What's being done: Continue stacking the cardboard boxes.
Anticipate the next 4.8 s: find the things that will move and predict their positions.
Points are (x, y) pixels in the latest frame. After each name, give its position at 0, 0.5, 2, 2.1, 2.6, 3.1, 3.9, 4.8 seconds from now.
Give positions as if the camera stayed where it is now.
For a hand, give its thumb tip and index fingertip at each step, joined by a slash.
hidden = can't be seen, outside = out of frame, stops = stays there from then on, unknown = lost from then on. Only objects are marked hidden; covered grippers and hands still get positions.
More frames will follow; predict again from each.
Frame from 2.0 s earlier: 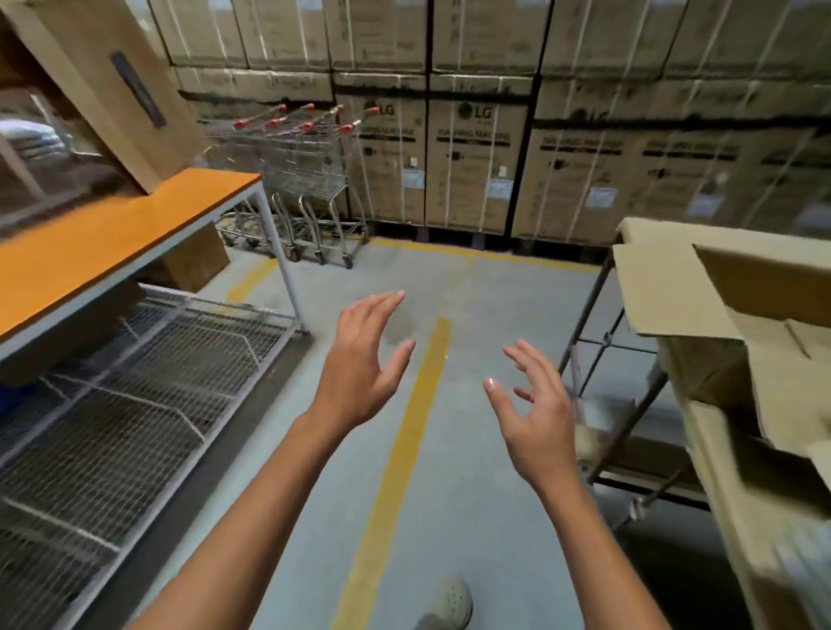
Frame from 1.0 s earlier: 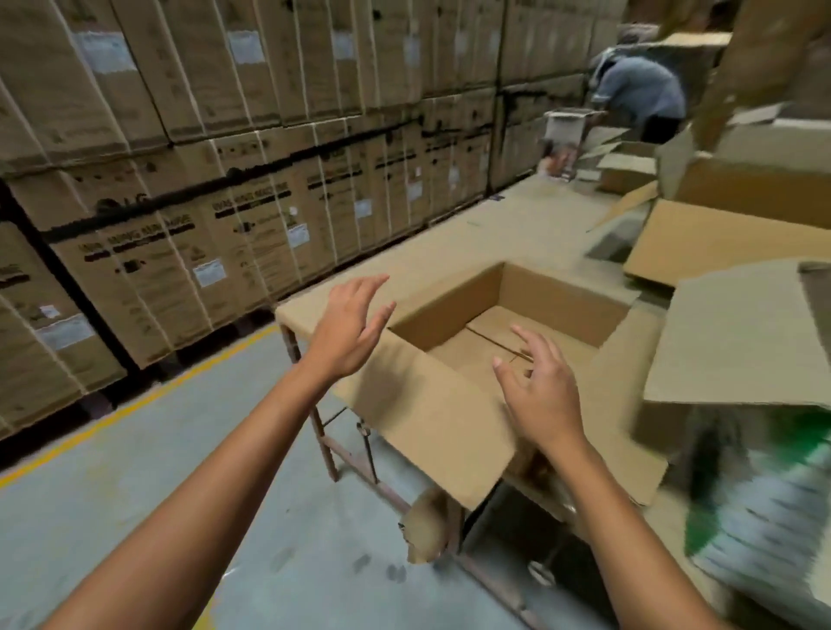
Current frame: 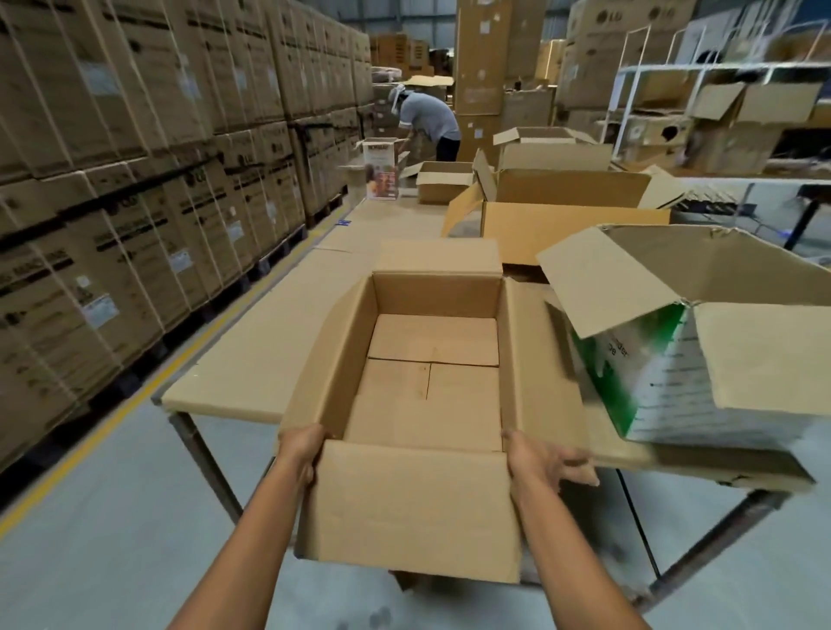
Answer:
shallow brown cardboard box: (426, 390) (424, 457) outside outside outside outside outside outside
left hand: (333, 439)/(320, 442) (300, 512)/(293, 499) outside outside outside outside outside outside
right hand: (502, 434)/(588, 453) (523, 559)/(602, 554) unknown

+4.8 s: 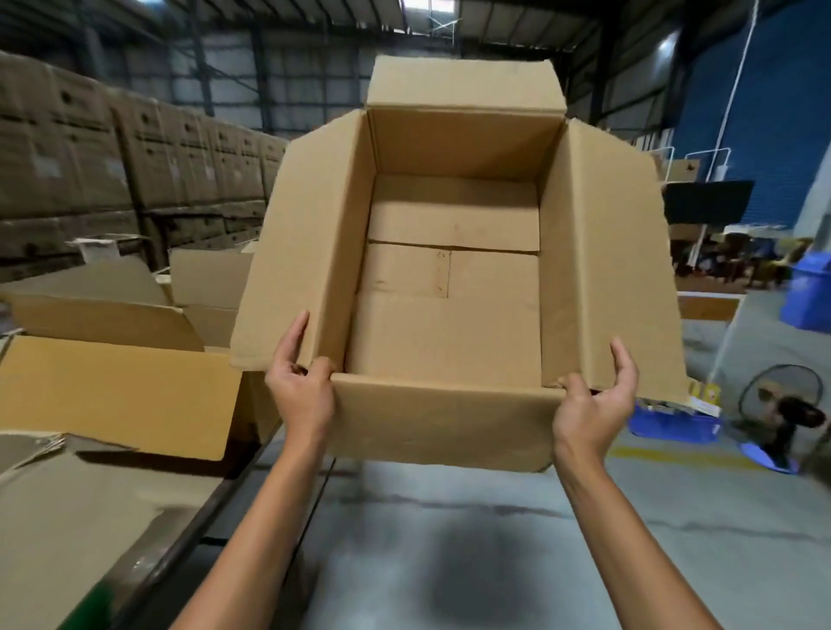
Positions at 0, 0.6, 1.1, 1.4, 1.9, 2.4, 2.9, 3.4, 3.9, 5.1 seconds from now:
shallow brown cardboard box: (452, 279) (352, 208) (268, 206) (223, 241) (187, 318) (195, 343) (195, 343) (206, 334) (215, 329) (151, 317)
left hand: (326, 361)/(302, 312) (284, 261)/(266, 223) (251, 223)/(230, 194) (203, 231)/(195, 214) (182, 314)/(192, 306) (227, 345)/(232, 348) (194, 318)/(179, 322) (245, 316)/(236, 324) (272, 313)/(267, 331) (375, 398)/(352, 394)
right hand: (571, 380)/(613, 341) (437, 255)/(456, 230) (369, 205)/(376, 186) (316, 205)/(314, 194) (264, 267)/(253, 268) (270, 304)/(266, 309) (272, 283)/(263, 276) (277, 285)/(262, 286) (289, 305)/(283, 317) (379, 375)/(351, 351)

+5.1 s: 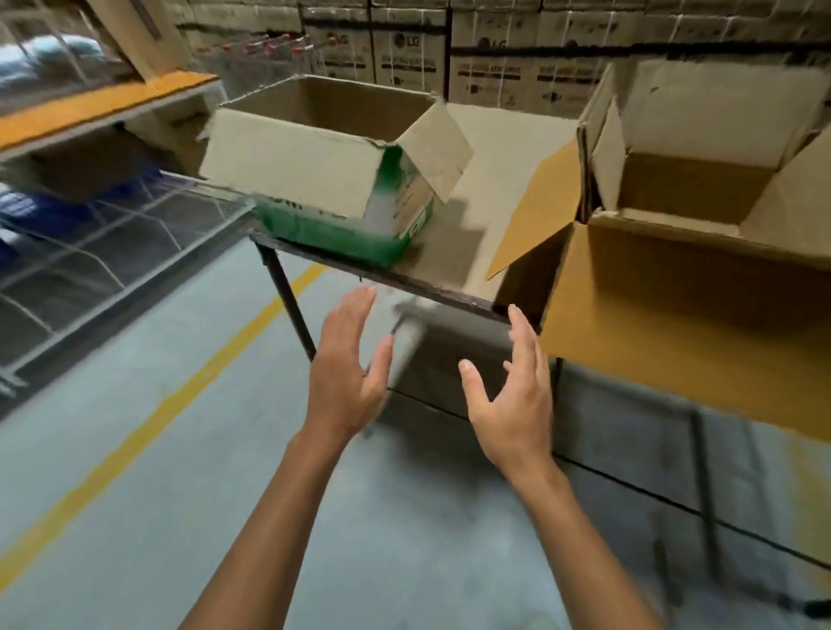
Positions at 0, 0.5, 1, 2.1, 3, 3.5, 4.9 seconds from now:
green and white printed cardboard box: (340, 169) (340, 169) (340, 169) (361, 156) (335, 181) (295, 190) outside
left hand: (386, 333)/(371, 290) (236, 335)/(223, 297) (311, 160)/(308, 136) (294, 123)/(313, 103) (239, 210)/(240, 202) (177, 245)/(185, 226) (446, 12)/outside
right hand: (468, 359)/(513, 307) (340, 329)/(358, 288) (368, 157)/(372, 128) (377, 117)/(388, 128) (362, 237)/(400, 223) (308, 288)/(345, 269) unknown

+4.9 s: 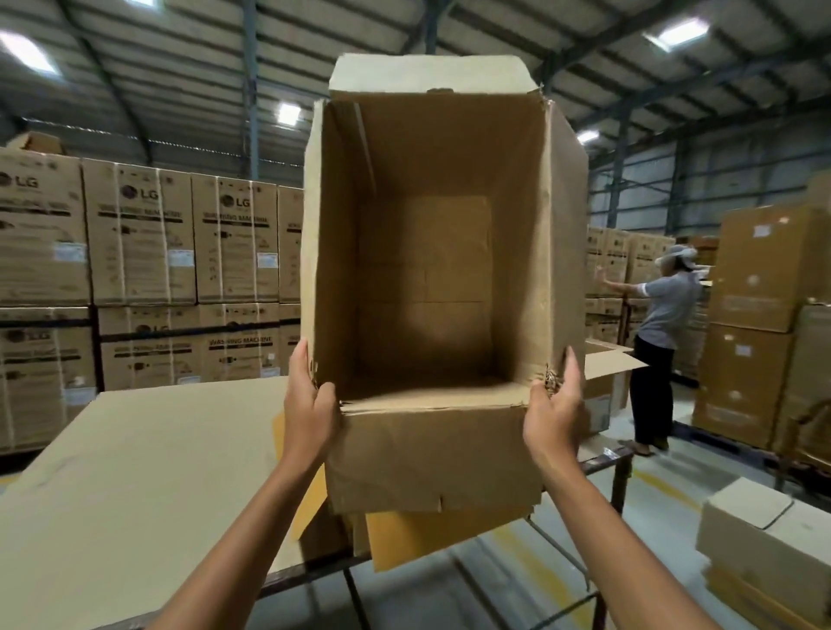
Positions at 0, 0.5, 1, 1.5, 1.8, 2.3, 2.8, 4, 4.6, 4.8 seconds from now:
green and white printed cardboard box: (435, 286) (419, 317) (408, 347) (419, 359) (428, 370) (423, 385) (431, 383) (386, 376) (406, 390) (417, 381)
left hand: (331, 382)/(311, 339) (348, 335)/(330, 301) (348, 346)/(352, 320) (362, 362)/(369, 342) (371, 372)/(379, 357) (368, 388)/(369, 395) (378, 381)/(370, 381) (360, 360)/(349, 351) (372, 378)/(359, 376) (398, 373)/(383, 375)
right hand: (543, 384)/(572, 349) (490, 334)/(497, 306) (462, 330)/(452, 317) (459, 355)/(450, 341) (468, 366)/(457, 351) (458, 377)/(451, 370) (463, 360)/(459, 363) (408, 365)/(403, 350) (423, 369)/(422, 367) (426, 371)/(422, 367)

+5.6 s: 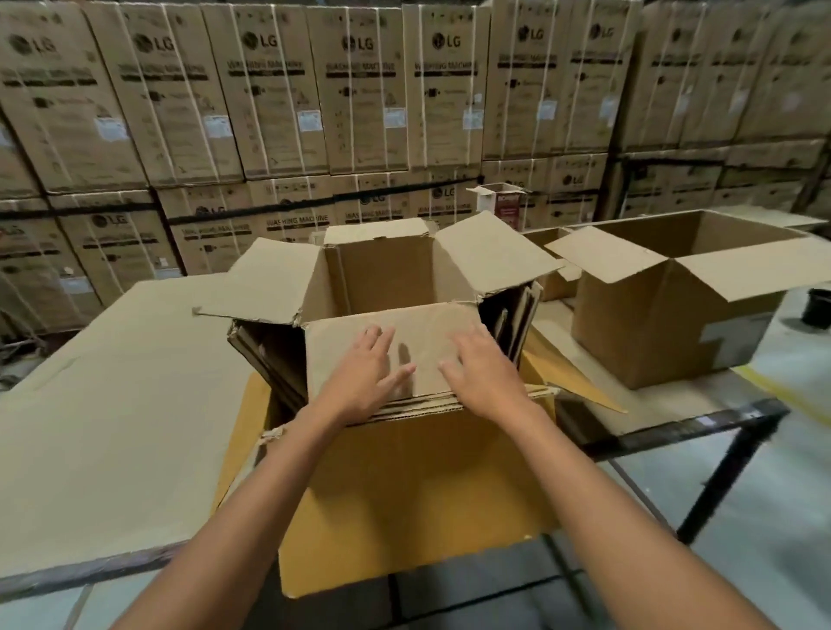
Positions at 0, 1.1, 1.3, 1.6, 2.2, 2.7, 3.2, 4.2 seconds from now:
green and white printed cardboard box: (390, 312) hidden hidden hidden hidden (683, 212) stops
deep brown cardboard box with white label: (682, 299) (682, 299) (682, 299) (682, 299) (682, 299) (682, 299) (682, 299) (634, 301)
left hand: (411, 360)/(391, 320) outside outside outside outside outside (811, 213)/(789, 209) (802, 237)/(774, 228)
right hand: (441, 356)/(450, 327) outside outside outside outside outside outside (711, 222)/(691, 216)

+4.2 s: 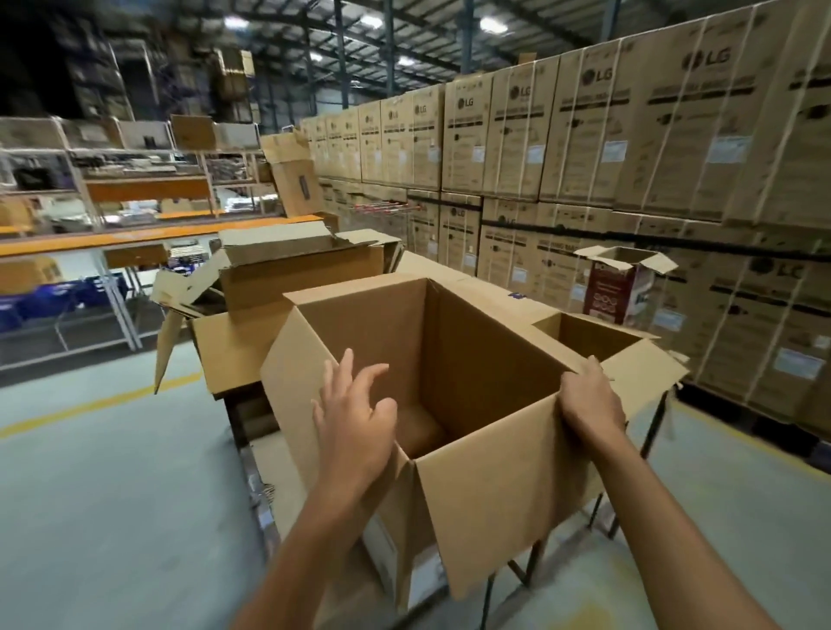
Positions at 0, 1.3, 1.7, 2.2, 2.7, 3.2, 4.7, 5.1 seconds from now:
deep brown cardboard box with white label: (435, 409) (249, 397) outside outside outside outside (217, 203) (191, 200)
left hand: (387, 393)/(393, 358) (47, 570)/(59, 542) outside outside outside outside (195, 204)/(198, 211) (199, 192)/(206, 202)
right hand: (572, 376)/(591, 358) (328, 396)/(327, 326) outside outside outside outside (210, 205)/(224, 193) (199, 195)/(209, 182)

